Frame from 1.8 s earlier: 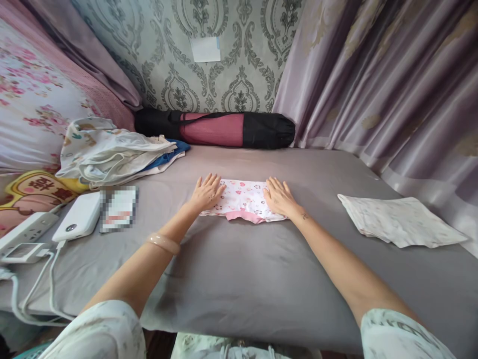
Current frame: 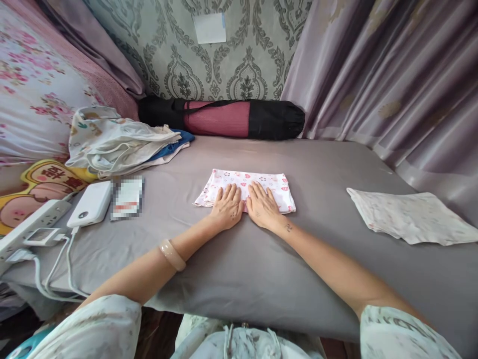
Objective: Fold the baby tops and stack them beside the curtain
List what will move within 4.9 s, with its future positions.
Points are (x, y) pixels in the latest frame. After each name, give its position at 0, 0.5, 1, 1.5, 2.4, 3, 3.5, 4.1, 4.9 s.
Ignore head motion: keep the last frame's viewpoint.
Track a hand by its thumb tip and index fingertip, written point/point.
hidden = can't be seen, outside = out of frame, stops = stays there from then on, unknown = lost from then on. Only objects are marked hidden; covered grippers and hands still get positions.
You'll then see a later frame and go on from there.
left hand: (242, 202)/(240, 190) (236, 194)/(235, 184) (230, 180)/(228, 175) (228, 180)/(228, 173) (247, 188)/(246, 179) (242, 186)/(239, 177) (230, 184)/(227, 176) (249, 204)/(246, 187) (216, 185)/(210, 187)
right hand: (249, 199)/(249, 186) (241, 193)/(240, 182) (237, 183)/(238, 174) (234, 184)/(235, 174) (253, 186)/(254, 176) (268, 185)/(271, 177) (273, 186)/(277, 178) (257, 198)/(256, 186) (280, 188)/(282, 191)

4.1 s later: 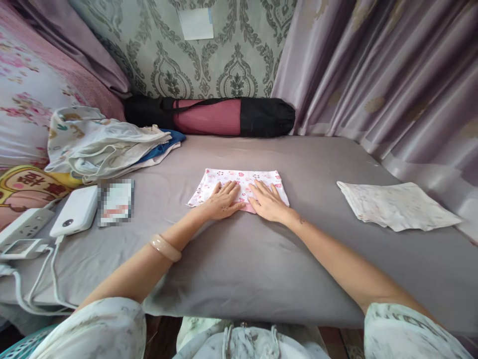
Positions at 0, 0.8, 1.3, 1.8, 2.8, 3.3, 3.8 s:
pink-patterned baby top with pink collar: (240, 189) (236, 191) (240, 191) (281, 181) (415, 195) (397, 197) (400, 199)
left hand: (243, 202)/(240, 185) (210, 185)/(204, 187) unknown
right hand: (252, 196)/(250, 183) (274, 184)/(276, 187) (274, 183)/(281, 187) (319, 182)/(325, 184) (467, 187)/(477, 189) (434, 187)/(444, 190) unknown

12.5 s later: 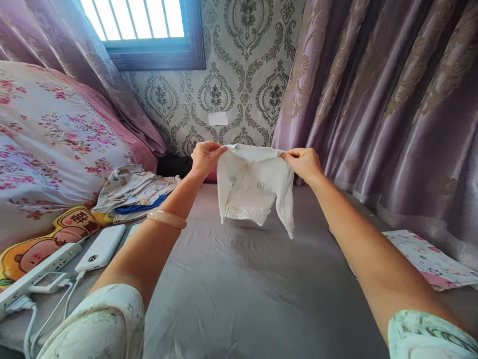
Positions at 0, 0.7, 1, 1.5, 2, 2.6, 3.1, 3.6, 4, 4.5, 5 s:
white long-sleeved baby top with bear print: (252, 182) (253, 189) (254, 214) (246, 267) (247, 262) (244, 244) (245, 246) (243, 242) stops
left hand: (226, 150)/(224, 152) (222, 156)/(224, 157) (207, 168)/(212, 166) (207, 183)/(207, 187) (226, 212)/(224, 214) (227, 203)/(226, 204) (233, 203)/(231, 203) (233, 203)/(230, 201) (258, 210)/(262, 211) (268, 214)/(266, 209) (270, 216)/(268, 210)
right hand: (278, 153)/(281, 157) (288, 155)/(282, 159) (294, 174)/(289, 175) (282, 189)/(282, 196) (266, 216)/(267, 218) (262, 205)/(263, 207) (256, 204)/(255, 203) (265, 200)/(263, 200) (291, 238)/(295, 231) (308, 220)/(301, 221) (309, 224)/(307, 222)

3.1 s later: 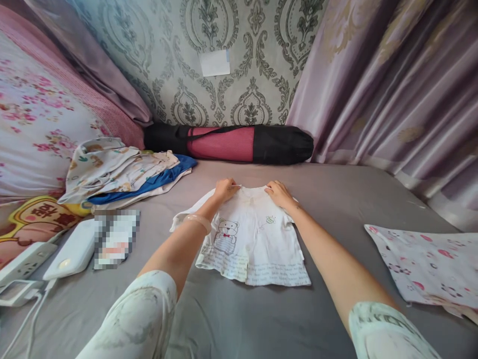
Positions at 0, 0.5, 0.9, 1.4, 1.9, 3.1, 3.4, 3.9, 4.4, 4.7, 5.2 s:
left hand: (238, 186)/(236, 186) (238, 186)/(234, 184) (270, 198)/(274, 198) (283, 203)/(280, 195) (285, 206)/(281, 196) (274, 186)/(272, 182) (280, 205)/(281, 200) (283, 205)/(280, 195) (271, 198)/(270, 190) (226, 189)/(231, 186) (233, 186)/(232, 186)
right hand: (266, 188)/(266, 187) (279, 185)/(276, 184) (313, 238)/(317, 227) (341, 219)/(329, 216) (337, 218)/(334, 214) (344, 208)/(339, 207) (285, 204)/(284, 196) (299, 209)/(296, 199) (313, 202)/(309, 199) (272, 188)/(268, 190) (271, 189)/(270, 188)

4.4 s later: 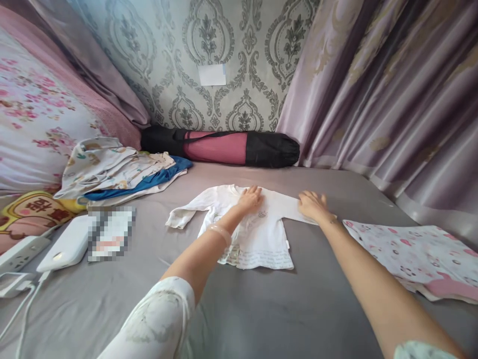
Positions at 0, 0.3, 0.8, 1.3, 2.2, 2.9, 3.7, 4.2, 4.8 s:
left hand: (262, 197)/(261, 190) (220, 188)/(225, 186) (227, 186)/(226, 186) (176, 195)/(177, 200) (206, 218)/(195, 220) (169, 196)/(168, 193) (162, 196)/(163, 194) (196, 203)/(196, 194) (200, 198)/(205, 188)
right hand: (299, 201)/(296, 198) (263, 188)/(259, 190) (262, 189)/(261, 188) (244, 190)/(239, 185) unknown

